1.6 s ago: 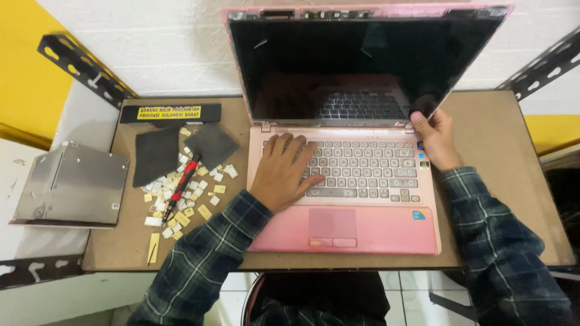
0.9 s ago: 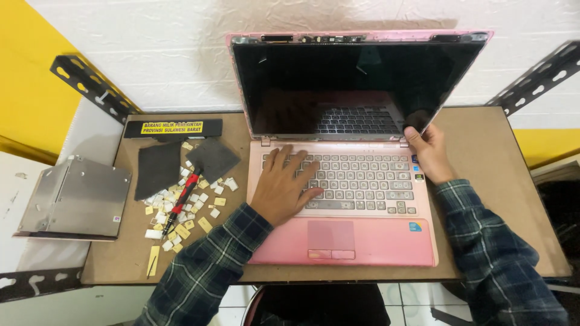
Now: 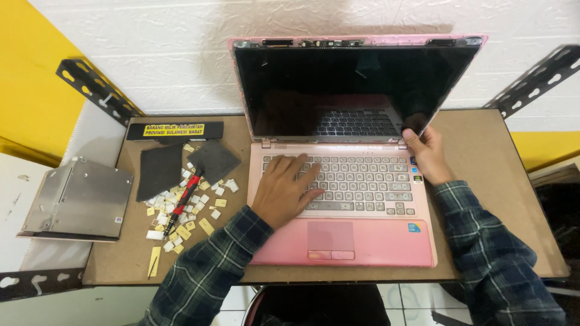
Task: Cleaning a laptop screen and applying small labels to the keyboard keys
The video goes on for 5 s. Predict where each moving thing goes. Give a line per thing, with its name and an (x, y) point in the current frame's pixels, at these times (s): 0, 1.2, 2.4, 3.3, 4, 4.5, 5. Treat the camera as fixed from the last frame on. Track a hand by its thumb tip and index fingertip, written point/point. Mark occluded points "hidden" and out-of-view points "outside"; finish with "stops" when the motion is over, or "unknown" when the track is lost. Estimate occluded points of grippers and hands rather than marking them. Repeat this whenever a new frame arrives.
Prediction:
black cleaning cloth: (159, 170) (159, 170) (130, 154) (152, 179) (148, 191) stops
dark gray cleaning cloth: (214, 161) (214, 161) (214, 161) (214, 161) (201, 156) (202, 155) (285, 95)
left hand: (323, 191)/(319, 166) (197, 199)/(191, 192) (130, 158)/(113, 133) (225, 169)/(215, 162) (196, 175)/(200, 163) (196, 170)/(198, 166) (291, 103)/(291, 99)

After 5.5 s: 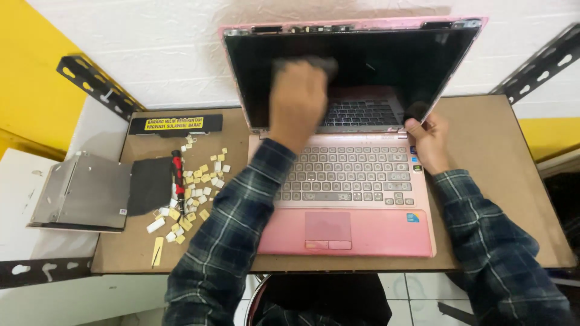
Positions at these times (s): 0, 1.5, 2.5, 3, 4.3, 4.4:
dark gray cleaning cloth: (305, 68) (258, 98) (388, 51) (406, 84) (401, 91) (378, 113)
left hand: (314, 71)/(316, 85) (269, 109)/(268, 113) (414, 59)/(405, 62) (436, 103)/(429, 107) (419, 108)/(413, 116) (395, 128)/(389, 135)

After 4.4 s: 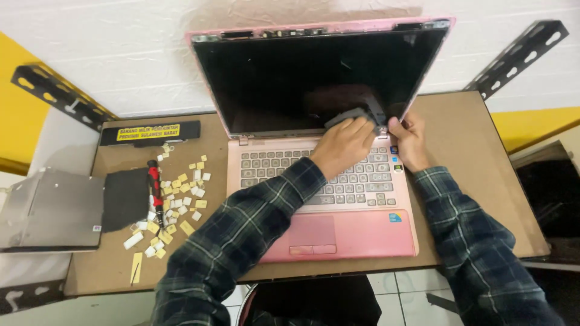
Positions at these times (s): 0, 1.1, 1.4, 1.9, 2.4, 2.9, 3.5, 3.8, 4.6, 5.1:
dark gray cleaning cloth: (353, 119) (318, 110) (248, 103) (240, 90) (222, 51) (278, 31) (406, 27) (367, 98) (325, 82) (347, 81)
left hand: (372, 133)/(367, 140) (335, 123)/(330, 130) (255, 114)/(256, 120) (245, 101)/(249, 108) (226, 74)/(236, 59) (288, 50)/(296, 37) (430, 37)/(419, 52) (388, 117)/(381, 122) (337, 95)/(341, 93) (363, 93)/(358, 102)

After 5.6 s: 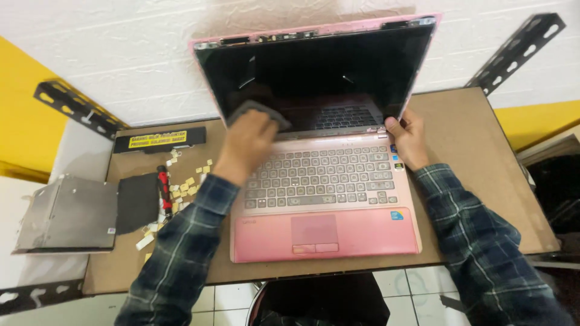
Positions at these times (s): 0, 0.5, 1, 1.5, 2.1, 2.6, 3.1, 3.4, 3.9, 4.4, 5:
dark gray cleaning cloth: (258, 111) (192, 142) hidden hidden hidden (173, 162) stops
laptop LCD screen panel: (312, 85) (312, 85) (306, 88) (307, 88) (307, 94) (314, 141) (314, 178) (318, 186) stops
left hand: (274, 126)/(272, 129) (205, 157)/(201, 152) (194, 71)/(194, 57) (200, 69)/(196, 59) (217, 81)/(203, 63) (222, 170)/(207, 163) (222, 220)/(232, 218) (247, 241)/(242, 227) (249, 238)/(246, 234) (252, 235)/(248, 235) (253, 235)/(248, 235)
right hand: (387, 118)/(387, 113) (393, 116)/(388, 113) (407, 107)/(396, 112) (405, 108)/(396, 116) (406, 108)/(398, 126) (407, 111)/(393, 121) (409, 127)/(412, 129) (407, 125)/(416, 134) (404, 122)/(406, 133) (408, 127)/(413, 132) (408, 126)/(416, 132)

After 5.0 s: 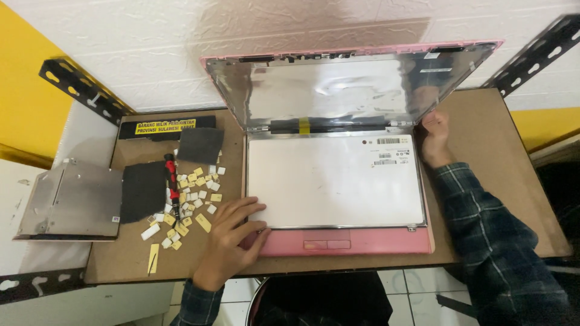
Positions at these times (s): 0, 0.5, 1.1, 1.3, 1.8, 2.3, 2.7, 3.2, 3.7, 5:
laptop LCD screen panel: (334, 181) (334, 181) (334, 181) (334, 181) (334, 181) (334, 181) (336, 181) (341, 168) (346, 115) (336, 80)
left hand: (269, 227)/(265, 227) (269, 227)/(264, 227) (268, 227)/(263, 229) (269, 228)/(264, 228) (268, 227)/(263, 229) (270, 226)/(268, 224) (269, 232)/(262, 208) (257, 205)/(241, 187) (246, 110)/(189, 47) (236, 56)/(237, 49)
right hand: (423, 123)/(430, 129) (423, 122)/(425, 128) (422, 120)/(425, 127) (423, 122)/(429, 129) (425, 121)/(427, 126) (424, 123)/(427, 128) (421, 117)/(428, 130) (426, 102)/(419, 125) (421, 127)/(431, 124) (404, 115)/(404, 113)

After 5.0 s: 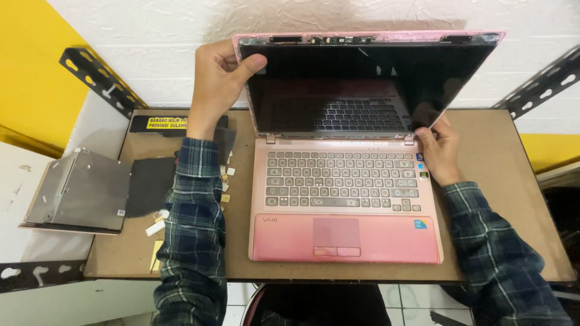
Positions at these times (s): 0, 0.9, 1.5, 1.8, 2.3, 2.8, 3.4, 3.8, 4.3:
left hand: (266, 57)/(267, 50) (266, 56)/(269, 49) (266, 55)/(258, 67) (267, 57)/(266, 59) (266, 55)/(247, 75) (266, 57)/(262, 64) (266, 56)/(257, 69) (268, 57)/(260, 68) (268, 56)/(265, 63)

